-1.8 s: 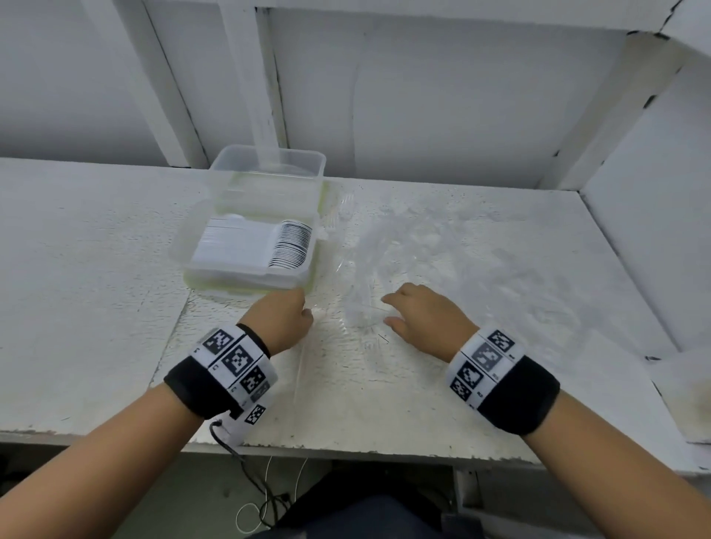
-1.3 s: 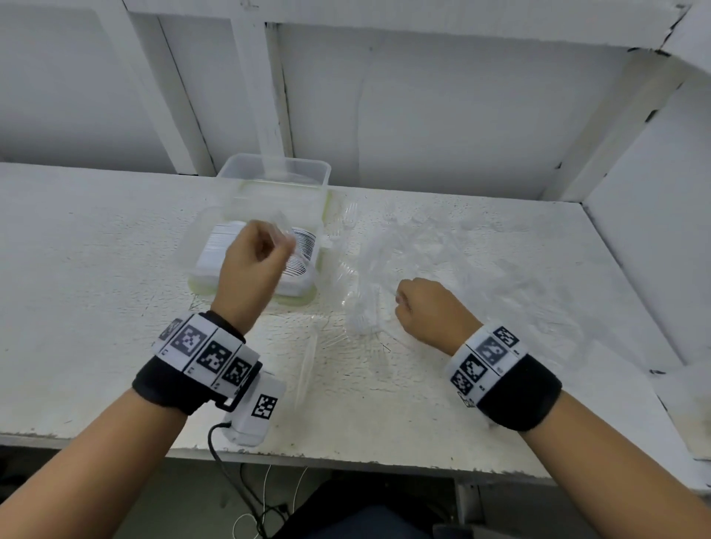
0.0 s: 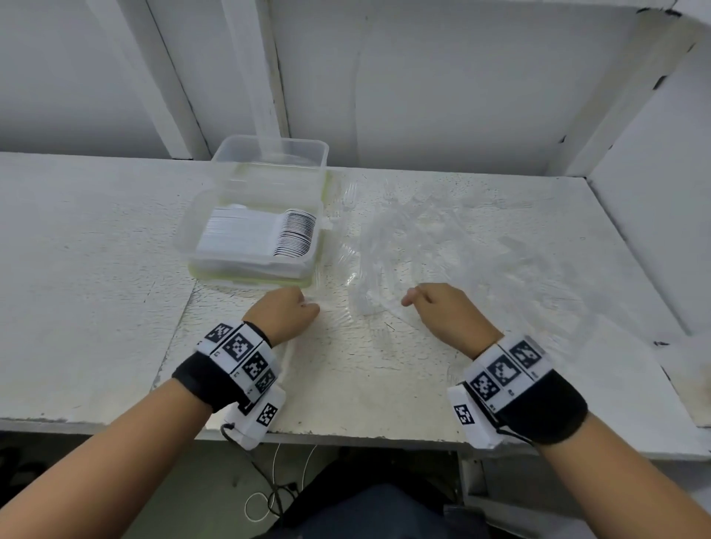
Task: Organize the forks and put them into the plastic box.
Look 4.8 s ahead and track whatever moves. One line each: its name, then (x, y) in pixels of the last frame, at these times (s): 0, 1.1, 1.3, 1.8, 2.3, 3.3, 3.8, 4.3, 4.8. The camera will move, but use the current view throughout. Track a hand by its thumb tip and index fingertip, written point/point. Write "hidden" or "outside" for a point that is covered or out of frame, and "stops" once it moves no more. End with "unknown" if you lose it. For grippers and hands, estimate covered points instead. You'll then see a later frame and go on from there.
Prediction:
bunch of clear plastic forks: hidden (466, 212) (481, 210) (501, 261) (474, 263) (338, 287) (279, 297) (301, 291) (348, 279)
left hand: (309, 303)/(296, 312) (344, 278)/(343, 289) (365, 269)/(363, 280) (392, 288)/(378, 297) (388, 301)/(372, 299) (342, 297)/(347, 277) (292, 305)/(294, 315) (307, 298)/(306, 296) (352, 284)/(358, 277)
right hand: (410, 284)/(401, 303) (462, 234)/(446, 239) (480, 228)/(462, 234) (475, 249)/(466, 262) (462, 265)/(462, 267) (400, 265)/(409, 280) (357, 308)/(362, 307) (411, 278)/(419, 286) (405, 258)/(401, 261)

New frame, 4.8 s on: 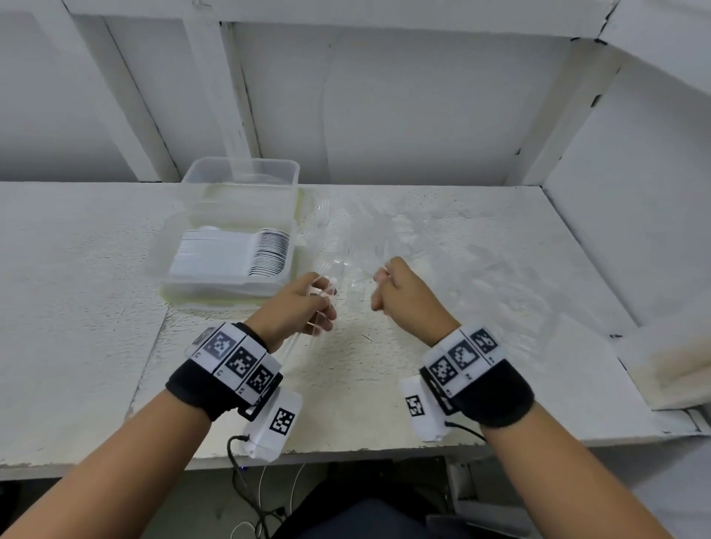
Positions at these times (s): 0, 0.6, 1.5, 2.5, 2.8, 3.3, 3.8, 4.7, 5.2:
bunch of clear plastic forks: (322, 295) (354, 285) (369, 250) (335, 252) (340, 255) (337, 275) (327, 268) (332, 294) (323, 286)
left hand: (326, 299)/(332, 292) (349, 295)/(358, 288) (347, 282)/(356, 279) (322, 235)/(355, 274) (332, 236)/(352, 273) (327, 239)/(342, 262) (326, 238)/(335, 260) (329, 251)/(338, 265) (317, 244)/(319, 250)
right hand: (376, 271)/(372, 274) (386, 239)/(384, 247) (358, 246)/(374, 270) (331, 253)/(346, 253) (340, 248)/(364, 235) (348, 262)/(341, 253) (338, 268)/(330, 256) (335, 264)/(328, 275) (355, 258)/(345, 260)

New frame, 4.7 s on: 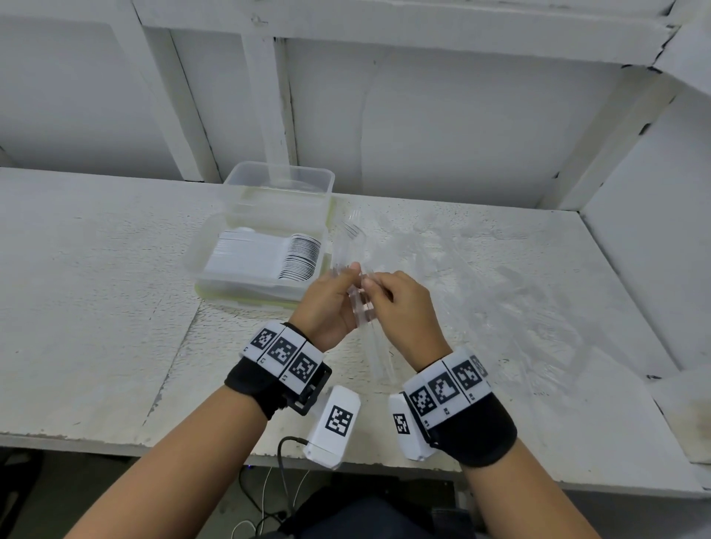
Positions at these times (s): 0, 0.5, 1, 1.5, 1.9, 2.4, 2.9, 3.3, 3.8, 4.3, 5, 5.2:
bunch of clear plastic forks: (361, 306) (352, 296) (347, 293) (338, 275) (342, 257) (338, 235) (340, 212) (337, 205) (326, 188) (276, 159) (263, 191) (261, 186)
left hand: (361, 263)/(369, 277) (350, 254)/(351, 261) (333, 244)/(345, 252) (315, 234)/(352, 251) (339, 222)/(350, 243) (328, 201)/(337, 221) (332, 184)/(332, 197) (333, 179)/(333, 196) (319, 167)/(322, 185) (231, 140)/(230, 156) (228, 189)/(228, 192) (227, 188)/(228, 193)
right hand: (366, 276)/(358, 286) (387, 272)/(377, 273) (361, 283)/(352, 268) (328, 287)/(329, 254) (359, 279)/(350, 244) (360, 262)/(352, 238) (355, 241)/(345, 219) (354, 235)/(351, 213) (336, 209)/(333, 189) (293, 176)/(290, 168) (273, 210)/(285, 216) (276, 203)/(289, 201)

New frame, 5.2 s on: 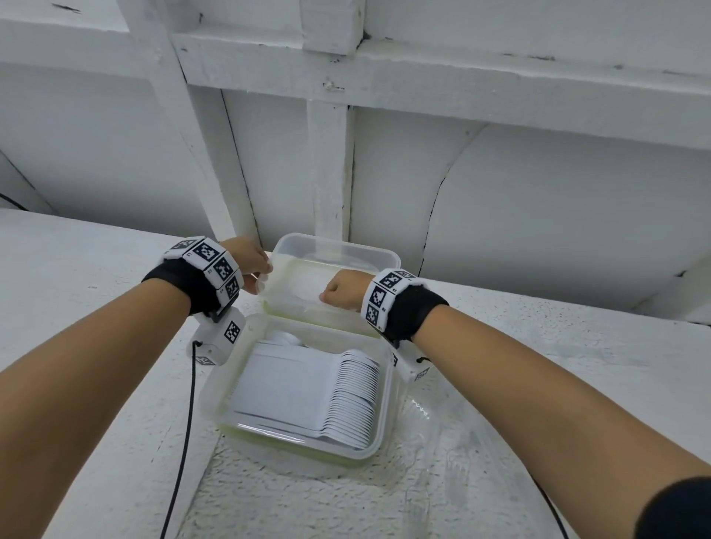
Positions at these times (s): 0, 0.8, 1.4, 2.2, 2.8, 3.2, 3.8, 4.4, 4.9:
bunch of clear plastic forks: (311, 288) (350, 348) hidden hidden hidden hidden hidden hidden hidden
bunch of clear plastic forks: hidden hidden hidden (424, 458) (447, 474) (443, 486) (427, 486) (409, 486) (446, 513)
left hand: (266, 270)/(267, 275) (423, 414)/(426, 422) (418, 519)/(440, 484) (417, 434)/(429, 456) (462, 481)/(475, 466) (458, 497)/(461, 506) outside/(493, 525) (388, 439)/(411, 467) (455, 433)/(470, 458)
right hand: (324, 293)/(342, 298) (493, 472)/(473, 434) outside outside outside outside outside outside/(549, 516) (651, 521)/outside

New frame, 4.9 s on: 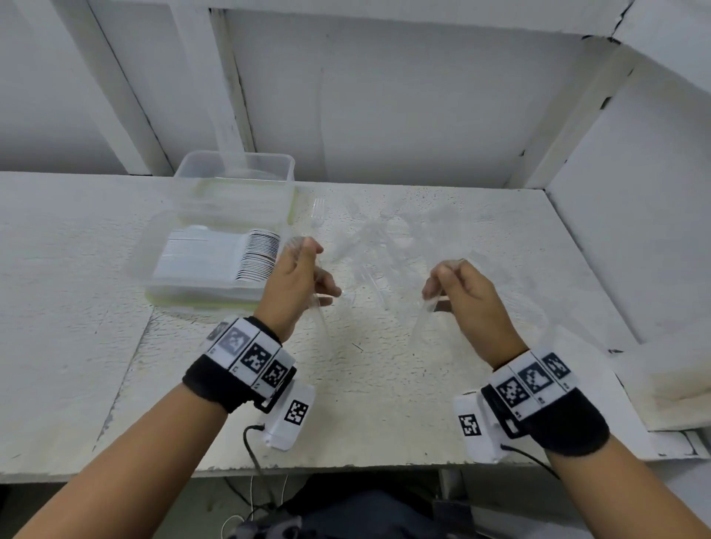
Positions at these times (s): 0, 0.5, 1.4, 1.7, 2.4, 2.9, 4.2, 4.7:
bunch of clear plastic forks: (313, 291) (306, 290) (295, 289) (285, 294) (314, 290) (328, 297) (337, 285) (329, 309)
left hand: (313, 239)/(324, 252) (411, 244)/(390, 248) (315, 269)/(321, 266) (304, 277)/(311, 271) (331, 267)/(340, 256) (351, 282)/(362, 276) (340, 273)/(356, 271) (340, 271)/(354, 292)
right hand: (439, 267)/(429, 278) (465, 288)/(450, 296) (356, 247)/(378, 253) (378, 255)/(386, 262) (381, 287)/(377, 278) (370, 246)/(368, 255) (341, 272)/(341, 273) (372, 257)/(375, 258)

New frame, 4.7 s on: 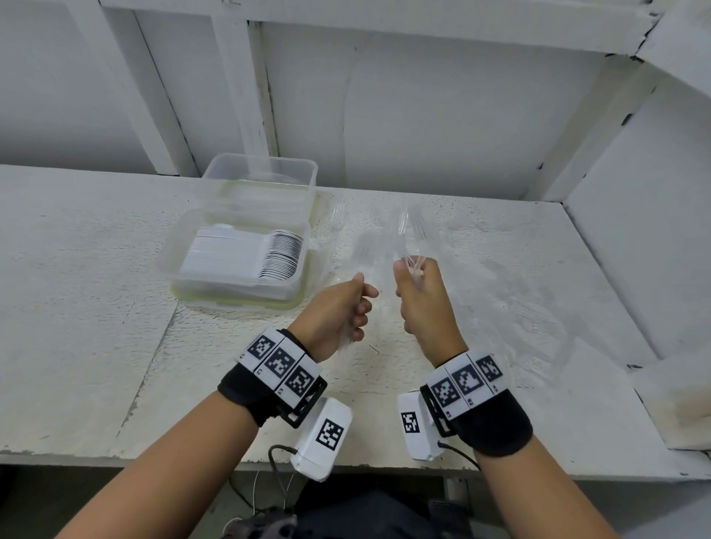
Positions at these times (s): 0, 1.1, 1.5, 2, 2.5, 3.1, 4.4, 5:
bunch of clear plastic forks: (351, 309) (367, 287) (372, 286) (367, 299) (370, 278) (357, 262) (252, 195) (247, 200)
left hand: (363, 272)/(376, 293) (371, 278)/(379, 278) (379, 279)/(386, 279) (373, 274)/(377, 272) (378, 265)/(386, 260) (365, 243)/(371, 247) (196, 179)/(201, 187) (195, 182)/(203, 183)
right hand: (395, 259)/(397, 262) (399, 270)/(392, 255) (381, 271)/(375, 265) (419, 251)/(404, 248) (388, 259)/(384, 244) (369, 250)/(358, 223) (274, 188)/(268, 181) (264, 202)/(258, 198)

